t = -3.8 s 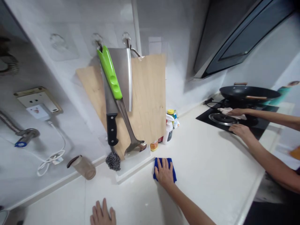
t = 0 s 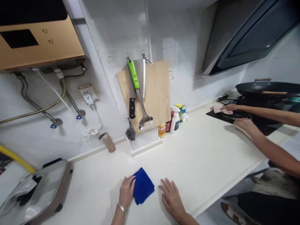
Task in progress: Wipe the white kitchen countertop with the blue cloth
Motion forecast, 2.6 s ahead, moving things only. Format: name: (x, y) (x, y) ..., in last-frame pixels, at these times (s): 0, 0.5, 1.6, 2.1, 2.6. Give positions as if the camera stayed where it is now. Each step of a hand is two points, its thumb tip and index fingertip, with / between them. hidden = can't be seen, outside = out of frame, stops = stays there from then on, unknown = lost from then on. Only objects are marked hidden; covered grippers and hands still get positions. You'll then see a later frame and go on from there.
blue cloth: (142, 186) (150, 188) (150, 189) (152, 194) (156, 222)
left hand: (134, 180)/(136, 177) (135, 170)/(135, 167) (137, 207)/(139, 199) (139, 212)/(142, 207) outside
right hand: (164, 195)/(158, 187) (157, 185)/(149, 183) (167, 200)/(163, 191) (169, 203)/(165, 196) unknown

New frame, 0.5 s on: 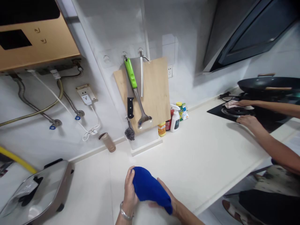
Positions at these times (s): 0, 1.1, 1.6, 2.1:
blue cloth: (150, 188) (151, 189) (152, 193) (156, 223)
left hand: (134, 170)/(134, 168) (138, 207)/(139, 199) (139, 212)/(142, 207) outside
right hand: (157, 185)/(149, 183) (168, 200)/(163, 191) (169, 203)/(165, 196) unknown

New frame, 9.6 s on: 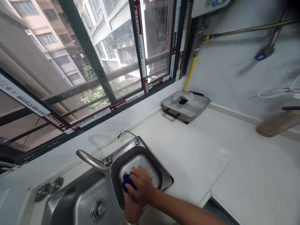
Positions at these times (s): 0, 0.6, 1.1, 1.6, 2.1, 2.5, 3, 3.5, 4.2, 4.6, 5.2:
blue cloth: (128, 182) (126, 170) (170, 171) (252, 189) outside outside outside outside outside outside (258, 173)
left hand: (140, 185)/(134, 173) (144, 175)/(138, 172) (163, 166)/(164, 161) (236, 181)/(229, 172) outside outside outside outside/(297, 175) (241, 155)/(236, 147) (222, 144)/(212, 135) (218, 143)/(211, 135)
right hand: (126, 184)/(127, 180) (125, 169)/(128, 174) (177, 163)/(168, 162) (278, 195)/(268, 189) outside outside outside outside outside outside (243, 171)/(240, 156)

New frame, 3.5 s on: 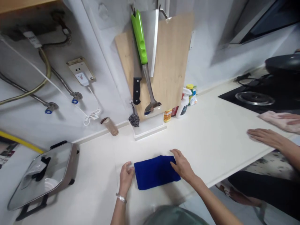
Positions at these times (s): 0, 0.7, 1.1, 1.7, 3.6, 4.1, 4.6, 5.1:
blue cloth: (156, 172) (186, 159) (179, 146) (129, 179) (168, 172) (193, 161) (188, 162) (135, 170)
left hand: (133, 169)/(132, 164) (117, 177)/(114, 171) (105, 182)/(98, 180) (104, 185)/(98, 181) unknown
right hand: (172, 161)/(170, 154) (175, 160)/(171, 151) (169, 144)/(170, 137) (125, 190)/(117, 180) (163, 179)/(157, 164) (196, 158)/(197, 148) (180, 158)/(184, 148) (131, 178)/(123, 166)

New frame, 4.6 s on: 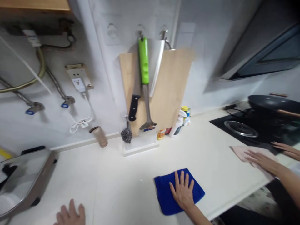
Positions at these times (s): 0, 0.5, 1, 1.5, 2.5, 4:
blue cloth: (178, 191) (118, 194) (115, 175) (116, 162) (122, 189) (97, 202)
right hand: (171, 184)/(176, 173) (113, 204)/(106, 187) (108, 174)/(109, 163) (109, 165)/(112, 153) (118, 198)/(113, 182) (172, 201)/(167, 187)

